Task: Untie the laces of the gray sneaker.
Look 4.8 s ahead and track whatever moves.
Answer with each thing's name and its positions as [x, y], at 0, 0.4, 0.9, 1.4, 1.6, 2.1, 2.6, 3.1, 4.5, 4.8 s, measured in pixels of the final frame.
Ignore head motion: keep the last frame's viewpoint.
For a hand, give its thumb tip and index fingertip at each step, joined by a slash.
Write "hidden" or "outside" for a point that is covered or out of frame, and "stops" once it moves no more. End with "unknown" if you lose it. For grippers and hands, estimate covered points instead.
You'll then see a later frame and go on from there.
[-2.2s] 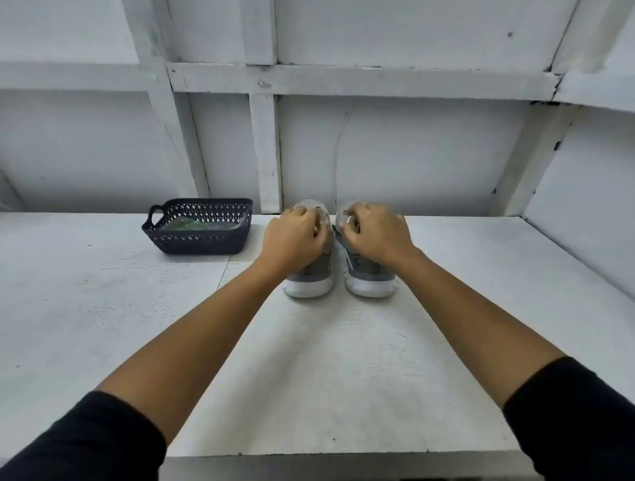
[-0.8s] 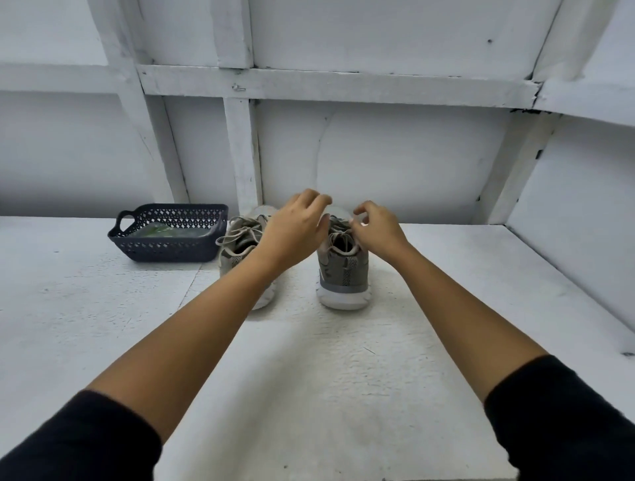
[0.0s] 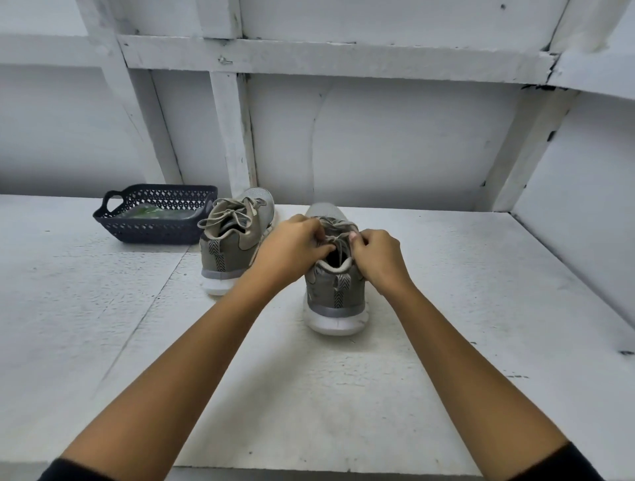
gray sneaker with white sole: [335, 276] [341, 291] stops
beige shoelace: [337, 232] [339, 245] [333, 242] [333, 235] [337, 238] [336, 235] [334, 235] [335, 237] [334, 235] [343, 235]
left hand: [330, 243]/[321, 236] [328, 251]/[325, 250] [328, 235]/[325, 247] [262, 189]/[266, 198] [261, 177]/[274, 198] [324, 232]/[321, 223] [275, 197]/[286, 205] [342, 256]/[322, 239] [325, 251]/[330, 239] [326, 251]/[329, 238]
right hand: [353, 230]/[353, 250] [359, 246]/[354, 265] [339, 253]/[344, 246] [408, 214]/[400, 214] [385, 218]/[378, 218] [346, 230]/[346, 223] [407, 230]/[393, 244] [363, 229]/[350, 231] [358, 244]/[359, 248] [374, 213]/[382, 222]

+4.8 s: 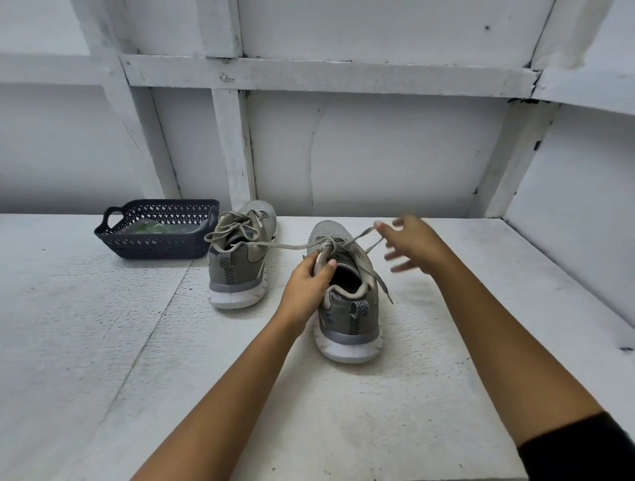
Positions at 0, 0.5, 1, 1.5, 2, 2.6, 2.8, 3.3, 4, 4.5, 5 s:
beige shoelace: [347, 243] [354, 241] [352, 242] [325, 245] [327, 245] [329, 242] [329, 244] [325, 244] [332, 247] [320, 244] [342, 240]
left hand: [333, 260]/[334, 246] [333, 262]/[336, 248] [334, 254]/[336, 250] [292, 224]/[303, 231] [316, 245]/[321, 240] [326, 209]/[324, 212] [319, 233]/[322, 251] [319, 224]/[323, 245] [323, 243]/[322, 255] [291, 229]/[277, 239] [330, 230]/[326, 233]
right hand: [377, 221]/[384, 229] [400, 202]/[391, 217] [400, 204]/[401, 216] [356, 238]/[361, 250] [354, 238]/[358, 250] [356, 241]/[360, 255] [357, 241]/[361, 255] [359, 240]/[360, 256] [359, 239]/[360, 255] [365, 243]/[353, 238] [361, 238]/[351, 237]

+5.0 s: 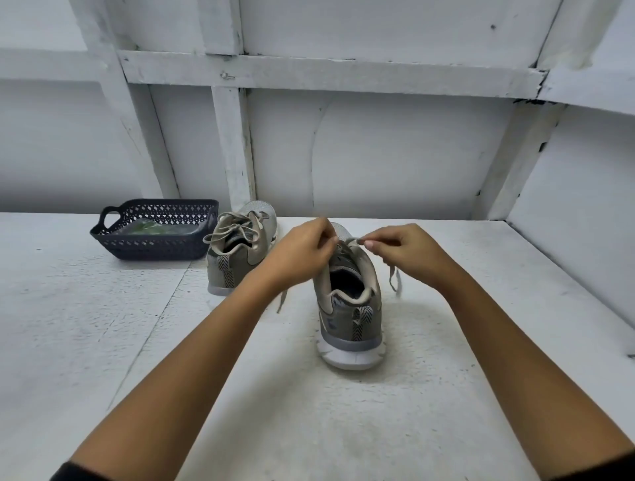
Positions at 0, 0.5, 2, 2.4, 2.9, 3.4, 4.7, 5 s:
beige shoelace: [346, 244] [350, 252] [354, 249] [354, 247] [354, 250] [357, 255] [332, 250] [332, 252]
left hand: [334, 234]/[330, 236] [342, 269]/[333, 249] [340, 266]/[339, 256] [337, 266]/[332, 253] [338, 266]/[334, 252] [335, 260]/[333, 254] [326, 232]/[327, 243] [329, 227]/[331, 245]
right hand: [366, 242]/[356, 241] [359, 246]/[358, 255] [355, 241]/[365, 254] [371, 212]/[374, 232] [373, 210]/[375, 228] [384, 211]/[379, 224] [361, 241]/[361, 265] [360, 243]/[361, 267]

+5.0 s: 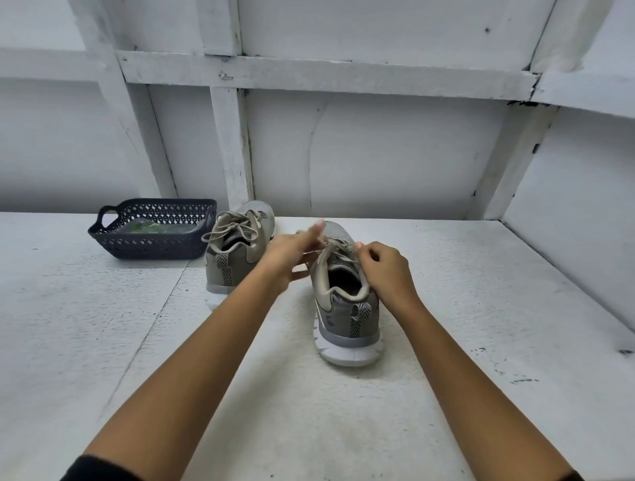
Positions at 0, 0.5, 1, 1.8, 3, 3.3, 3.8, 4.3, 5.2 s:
beige shoelace: [329, 248] [325, 243] [317, 240] [320, 245] [346, 247] [346, 245] [344, 244] [347, 242] [353, 241]
left hand: [326, 223]/[329, 241] [298, 207]/[306, 219] [277, 203]/[278, 203] [295, 242]/[282, 234] [336, 264]/[331, 244] [335, 264]/[333, 246] [336, 265]/[335, 249] [336, 265]/[333, 247] [336, 265]/[330, 247]
right hand: [358, 239]/[359, 263] [360, 241]/[366, 269] [358, 239]/[360, 267] [364, 239]/[360, 243] [355, 246]/[355, 257] [355, 244]/[354, 254] [342, 223]/[343, 235] [352, 214]/[353, 226] [390, 188]/[385, 199]

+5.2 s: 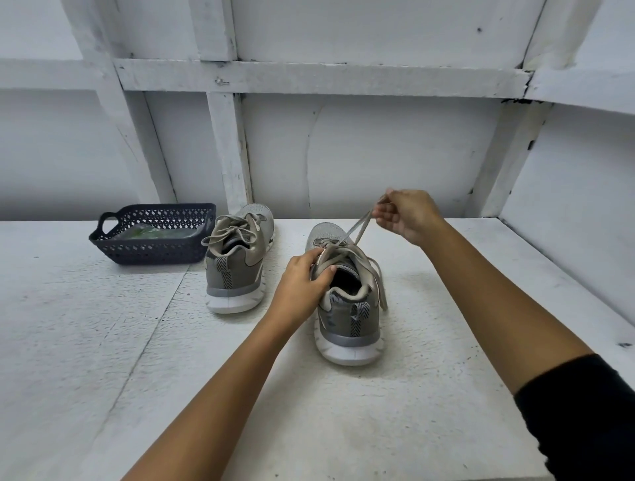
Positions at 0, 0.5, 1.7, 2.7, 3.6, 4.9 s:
beige shoelace: [350, 243] [356, 247] [338, 249] [336, 246] [337, 247] [325, 246]
left hand: [334, 267]/[328, 250] [337, 267]/[330, 250] [329, 246]/[334, 248] [328, 239]/[329, 244] [339, 231]/[331, 253] [309, 219]/[313, 233]
right hand: [386, 189]/[381, 200] [391, 200]/[381, 206] [355, 244]/[351, 260] [361, 244]/[359, 267] [359, 245]/[364, 271] [358, 245]/[364, 272]

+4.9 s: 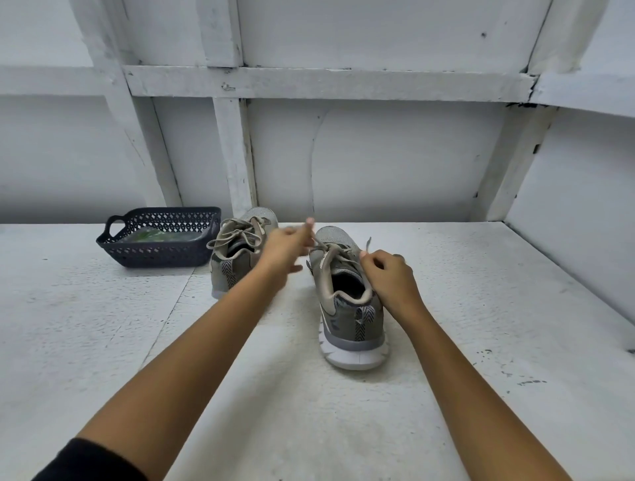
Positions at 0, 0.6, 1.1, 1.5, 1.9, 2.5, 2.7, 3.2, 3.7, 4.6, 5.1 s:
beige shoelace: [329, 249] [333, 249] [323, 247] [340, 249] [343, 250] [345, 251] [348, 252] [345, 249] [346, 245] [355, 247] [358, 245]
left hand: [313, 222]/[317, 236] [325, 235]/[325, 246] [281, 249]/[275, 257] [323, 247]/[327, 244] [325, 251]/[334, 239] [332, 248]/[332, 247] [341, 263]/[342, 252] [342, 267]/[333, 251] [343, 267]/[337, 251] [342, 269]/[333, 251] [338, 268]/[329, 249]
right hand: [362, 248]/[368, 275] [363, 248]/[369, 275] [370, 239]/[363, 257] [354, 247]/[355, 252] [350, 263]/[356, 269] [346, 246]/[352, 256] [351, 251]/[352, 253] [345, 233]/[355, 254] [345, 242]/[357, 252] [363, 215]/[368, 241] [379, 203]/[380, 218]

